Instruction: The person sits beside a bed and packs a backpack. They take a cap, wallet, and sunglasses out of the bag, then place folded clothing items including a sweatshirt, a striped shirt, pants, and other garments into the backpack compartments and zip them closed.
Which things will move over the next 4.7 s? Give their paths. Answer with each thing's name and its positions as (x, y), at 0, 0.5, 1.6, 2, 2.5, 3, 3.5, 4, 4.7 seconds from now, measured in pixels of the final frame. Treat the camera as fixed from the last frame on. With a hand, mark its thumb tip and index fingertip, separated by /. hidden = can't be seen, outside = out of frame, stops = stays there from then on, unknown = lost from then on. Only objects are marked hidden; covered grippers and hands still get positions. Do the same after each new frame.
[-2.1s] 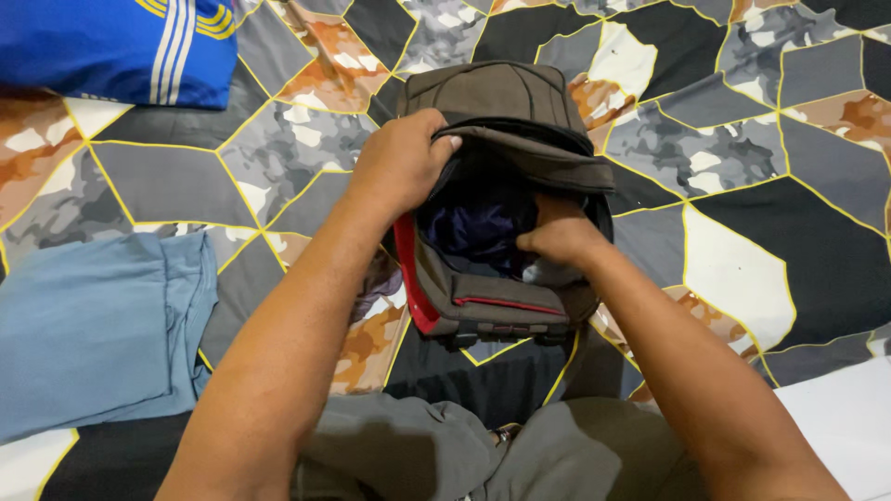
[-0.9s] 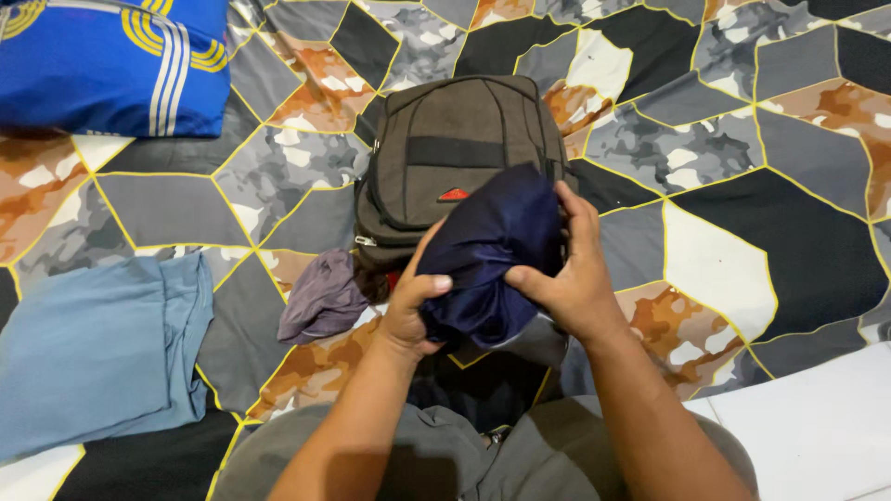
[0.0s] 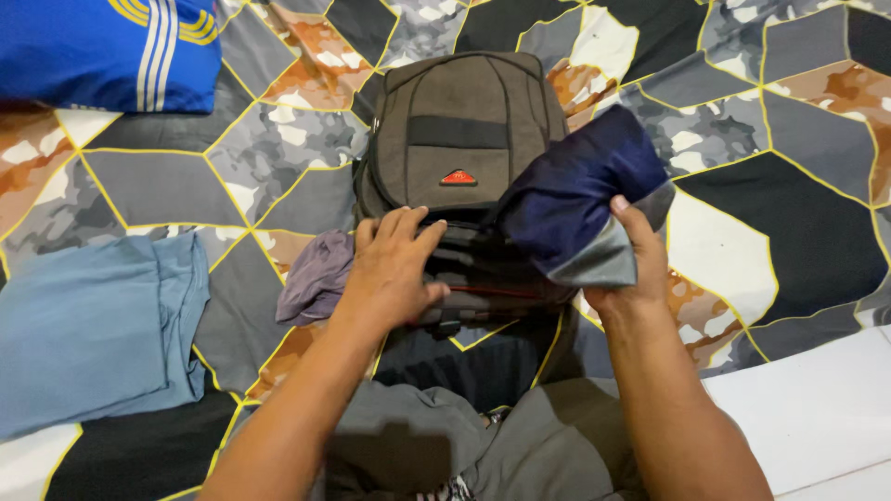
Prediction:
gray-brown backpack with red trim: (465, 184) (474, 185) (480, 190) (489, 190) (487, 194) (487, 193) (489, 191) (488, 188) (475, 182)
navy blue garment: (585, 198) (547, 242) (445, 221) (454, 209) (448, 224) (436, 224) (434, 217) (431, 225) hidden
left hand: (441, 282)/(435, 218) (438, 116)/(414, 124) (440, 113)/(420, 120) (434, 100)/(410, 106) (428, 116)/(405, 124) (429, 126)/(405, 137) (435, 128)/(412, 141) (442, 132)/(420, 146) (443, 161)/(431, 158)
right hand: (615, 201)/(596, 182) (517, 257)/(568, 244) (460, 236)/(439, 205) (458, 242)/(439, 209) (439, 247)/(432, 212) (438, 242)/(439, 209) (448, 225)/(443, 209) (446, 241)/(436, 212) (491, 232)/(492, 198)

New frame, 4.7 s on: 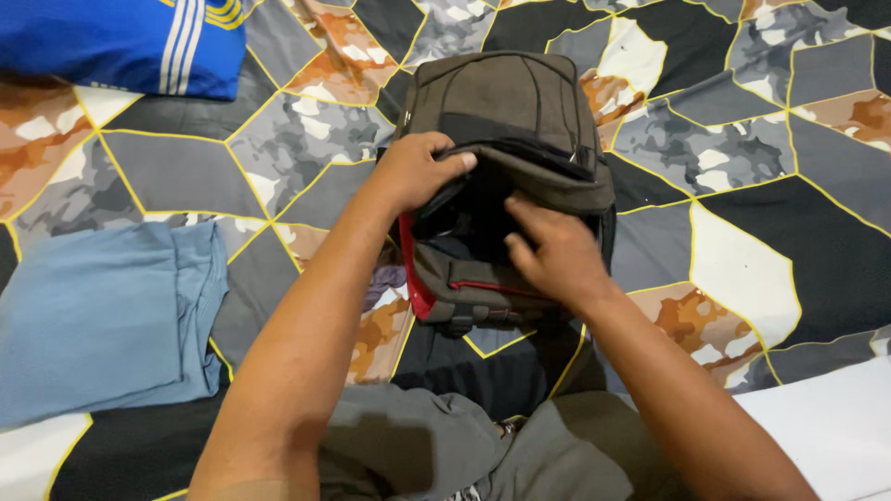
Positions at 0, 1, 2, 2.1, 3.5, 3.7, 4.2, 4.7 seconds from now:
gray-brown backpack with red trim: (501, 188) (502, 176) (502, 176) (502, 176) (502, 176) (502, 176) (502, 176) (483, 183)
light blue folded garment: (114, 320) (114, 320) (128, 271) (163, 238) (459, 249) (464, 243) (515, 240) (557, 231)
left hand: (467, 164)/(453, 160) (339, 255)/(324, 222) (105, 253)/(67, 209) (149, 226)/(141, 170) (399, 221)/(381, 181) (417, 210)/(390, 181) (528, 303)/(532, 222) (440, 257)/(442, 231)
right hand: (511, 239)/(513, 204) (473, 286)/(469, 264) (499, 273)/(494, 252) (498, 269)/(495, 243) (509, 242)/(507, 219) (509, 240)/(511, 218) (539, 228)/(510, 227) (581, 219)/(563, 203)

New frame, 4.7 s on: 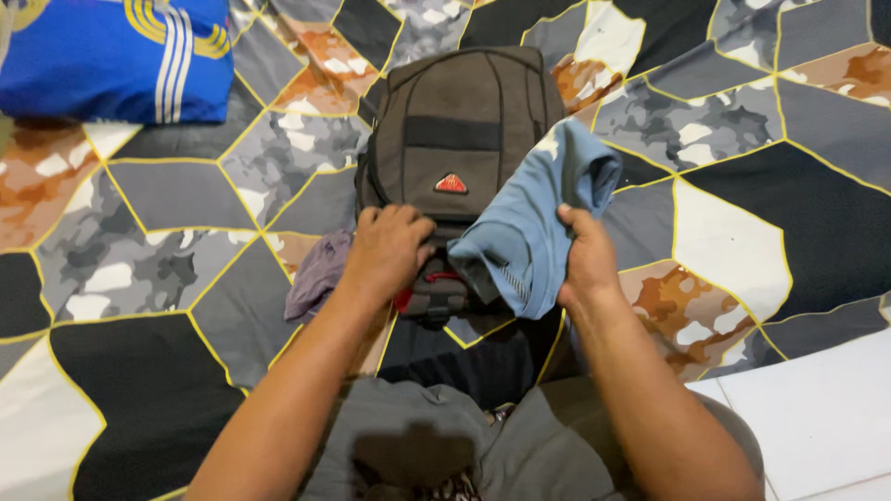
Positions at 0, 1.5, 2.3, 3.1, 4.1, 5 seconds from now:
gray-brown backpack with red trim: (462, 178) (485, 186) (476, 179) (485, 181) (478, 177) (478, 178)
light blue folded garment: (540, 220) (529, 203) (546, 211) (529, 191) (506, 195) hidden
left hand: (430, 255)/(429, 229) (441, 127)/(430, 129) (462, 158)/(452, 155) (461, 116)/(455, 115) (471, 152)/(468, 144) (468, 173)/(466, 163)
right hand: (563, 206)/(546, 191) (497, 231)/(507, 205) (498, 199)/(516, 165) (493, 229)/(529, 180) (488, 231)/(520, 170) (482, 233)/(501, 173)

